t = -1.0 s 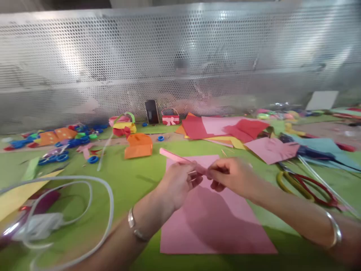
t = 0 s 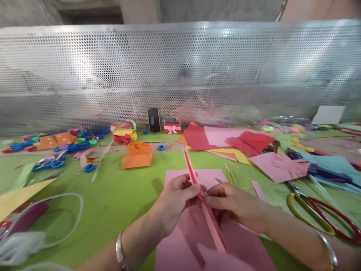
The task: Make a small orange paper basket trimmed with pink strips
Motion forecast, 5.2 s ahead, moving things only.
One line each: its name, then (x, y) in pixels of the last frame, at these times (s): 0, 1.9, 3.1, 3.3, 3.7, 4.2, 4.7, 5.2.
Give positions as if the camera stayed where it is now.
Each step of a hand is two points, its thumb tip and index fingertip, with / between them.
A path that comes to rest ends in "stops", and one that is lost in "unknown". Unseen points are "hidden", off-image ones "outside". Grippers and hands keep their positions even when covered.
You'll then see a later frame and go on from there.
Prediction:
long folded pink paper strip: (203, 199) (191, 196) (196, 200) stops
dark blue hot glue gun: (322, 172) (253, 174) (238, 192) (238, 188) (238, 185) (237, 185) (240, 182) (239, 187)
left hand: (205, 187)/(203, 180) (187, 194)/(193, 204) (192, 202)/(192, 207) stops
right hand: (201, 202)/(209, 210) (251, 186)/(247, 189) (235, 199)/(235, 203) (235, 198)/(236, 201) (236, 193)/(237, 195) (236, 193)/(247, 205) (241, 190)/(245, 196) (237, 195)/(240, 197)

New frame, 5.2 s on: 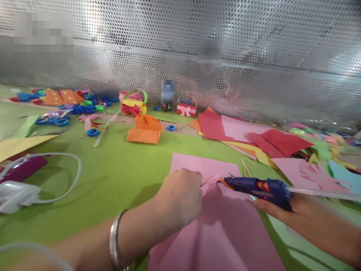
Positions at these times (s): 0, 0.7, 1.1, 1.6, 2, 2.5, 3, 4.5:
long folded pink paper strip: (204, 188) (205, 189) (195, 204) (183, 203) (185, 207) (185, 205) (187, 207) (177, 210)
dark blue hot glue gun: (261, 187) (257, 192) (251, 183) (251, 187) (236, 204) (244, 186) (249, 178) (227, 205)
left hand: (194, 191)/(197, 197) (195, 193)/(197, 199) (191, 196)/(207, 181) (179, 207)/(194, 200) (186, 209)/(194, 197) (179, 218)/(190, 205) (179, 222)/(190, 205) (153, 242)/(184, 209)
right hand: (253, 195)/(252, 197) (250, 199)/(246, 200) (243, 194)/(235, 188) (242, 199)/(233, 187) (222, 221)/(225, 215) (230, 200)/(233, 197) (235, 189)/(242, 189) (215, 228)/(212, 211)

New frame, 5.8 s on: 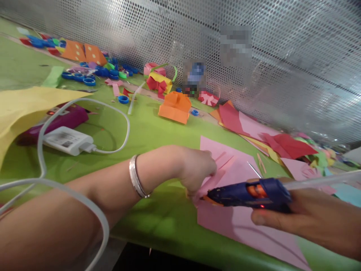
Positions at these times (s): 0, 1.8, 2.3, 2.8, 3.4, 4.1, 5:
long folded pink paper strip: (213, 179) (215, 177) (208, 169) (215, 166) (213, 163) (219, 163) (223, 152)
dark blue hot glue gun: hidden (335, 154) outside outside stops
left hand: (191, 197)/(207, 186) (191, 197)/(212, 179) (205, 167)/(210, 160) (226, 170)/(210, 165) (198, 173)/(210, 162) (210, 164)/(209, 171) (204, 145)/(198, 153)

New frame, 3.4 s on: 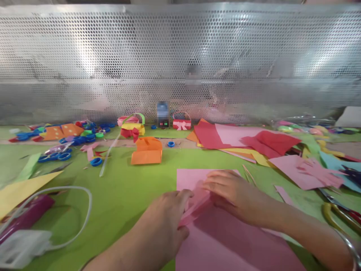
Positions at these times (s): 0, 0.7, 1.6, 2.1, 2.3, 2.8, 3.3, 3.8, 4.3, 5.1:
long folded pink paper strip: (195, 207) (201, 204) (202, 187) (203, 181) (204, 185) (203, 204) (205, 181) (208, 182) (202, 154) (190, 189)
left hand: (179, 229)/(192, 205) (191, 210)/(192, 220) (178, 190)/(176, 199) (175, 186)/(170, 196) (178, 195)/(175, 196) (191, 208)/(186, 217) (176, 190)/(168, 204) (179, 182)/(171, 203) (178, 164)/(180, 170) (169, 165)/(175, 167)
right hand: (212, 198)/(200, 191) (213, 202)/(212, 209) (229, 183)/(234, 193) (234, 177)/(237, 188) unknown

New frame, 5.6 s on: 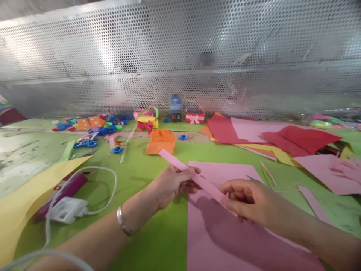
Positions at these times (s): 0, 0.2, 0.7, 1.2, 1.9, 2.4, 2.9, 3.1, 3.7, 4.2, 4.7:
long folded pink paper strip: (199, 179) (199, 177) (199, 176) (199, 169) (195, 169) (197, 170) (195, 172) (196, 172) (191, 167) (186, 166) (183, 167)
left hand: (194, 169)/(199, 171) (177, 155)/(184, 158) (195, 166)/(199, 166) (170, 142)/(174, 145) (194, 162)/(196, 168) (168, 144)/(172, 148) (185, 159)/(190, 163) (171, 147)/(176, 150) (188, 158)/(188, 167) (185, 158)/(185, 168) (185, 165)/(184, 168)
right hand: (217, 201)/(217, 204) (219, 200)/(221, 204) (219, 198)/(218, 200) (222, 191)/(221, 194) (217, 190)/(222, 202) (219, 192)/(226, 204) (217, 195)/(224, 205) (217, 194)/(223, 204) (220, 189)/(221, 198) (191, 131)/(191, 126) (185, 129)/(185, 125)

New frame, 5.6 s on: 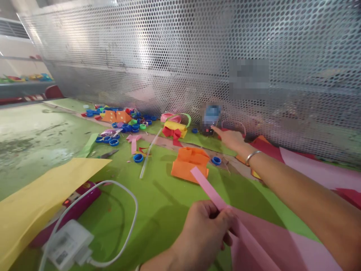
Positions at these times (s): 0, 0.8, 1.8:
long folded pink paper strip: (231, 218) (234, 223) (282, 259)
left hand: (234, 213)/(234, 228) (243, 209)/(240, 234) (248, 212)/(232, 212)
right hand: (219, 141)/(220, 136) (228, 160)/(226, 165) outside

